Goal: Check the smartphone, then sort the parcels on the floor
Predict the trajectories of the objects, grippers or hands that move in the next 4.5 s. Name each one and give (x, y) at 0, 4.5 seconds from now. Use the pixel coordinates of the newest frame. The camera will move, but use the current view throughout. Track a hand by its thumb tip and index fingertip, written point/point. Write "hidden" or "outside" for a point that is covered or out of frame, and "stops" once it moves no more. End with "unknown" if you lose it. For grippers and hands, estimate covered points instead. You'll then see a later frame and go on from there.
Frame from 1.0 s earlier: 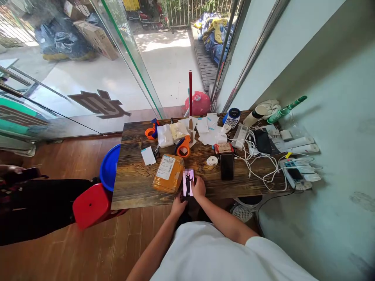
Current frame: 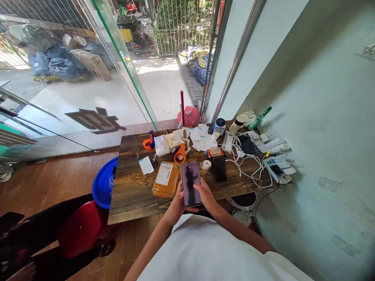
smartphone with lit screen: (191, 184) (173, 205)
left hand: (186, 191)/(186, 178) (167, 214)/(169, 197)
right hand: (194, 184)/(191, 179) (175, 194)/(182, 198)

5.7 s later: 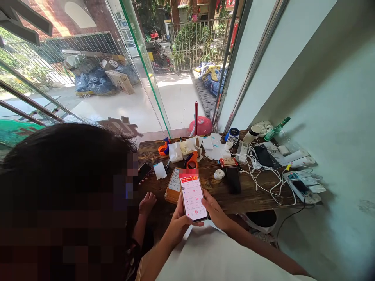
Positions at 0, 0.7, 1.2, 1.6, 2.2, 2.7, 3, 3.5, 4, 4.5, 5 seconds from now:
left hand: (191, 224)/(184, 189) (197, 222)/(182, 189) (189, 214)/(181, 191) (190, 209)/(179, 192) (199, 215)/(182, 194) (188, 216)/(181, 194) (194, 229)/(181, 193) (188, 224)/(181, 193) (188, 226)/(184, 190) (189, 223)/(180, 192) (187, 223)/(182, 192)
right hand: (202, 198)/(193, 190) (201, 200)/(193, 188) (199, 203)/(194, 191) (200, 202)/(194, 191) (199, 205)/(193, 193) (199, 204)/(194, 193) (200, 201)/(195, 193) (200, 200)/(194, 192) (200, 198)/(192, 193) (200, 198)/(192, 192) (206, 216)/(201, 191)

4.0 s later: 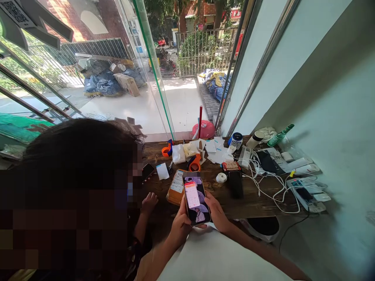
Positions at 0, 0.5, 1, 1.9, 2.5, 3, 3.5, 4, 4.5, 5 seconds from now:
right hand: (204, 197)/(196, 192) (204, 197)/(196, 191) (210, 214)/(206, 190) (208, 204)/(201, 184) (210, 196)/(211, 198) (202, 203)/(198, 183) (213, 205)/(205, 189) (212, 202)/(202, 188) (213, 203)/(208, 185) (211, 191)/(199, 189)

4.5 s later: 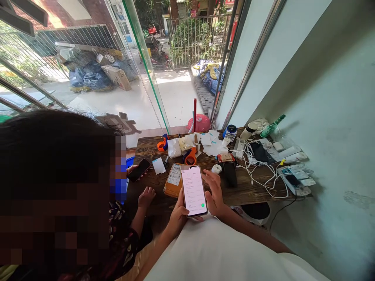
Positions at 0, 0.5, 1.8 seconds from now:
right hand: (207, 192)/(202, 176) (205, 182)/(194, 181) (204, 197)/(192, 186)

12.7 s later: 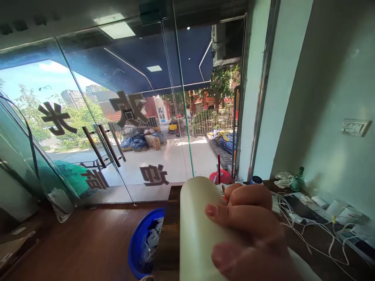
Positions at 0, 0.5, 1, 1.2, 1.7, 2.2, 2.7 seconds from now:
cream thermos bottle: hidden hidden (197, 261) (218, 265) (250, 255) (283, 230) (287, 205)
cream thermos lid with dark rim: hidden hidden hidden (210, 263) (252, 235) (282, 221) (283, 202)

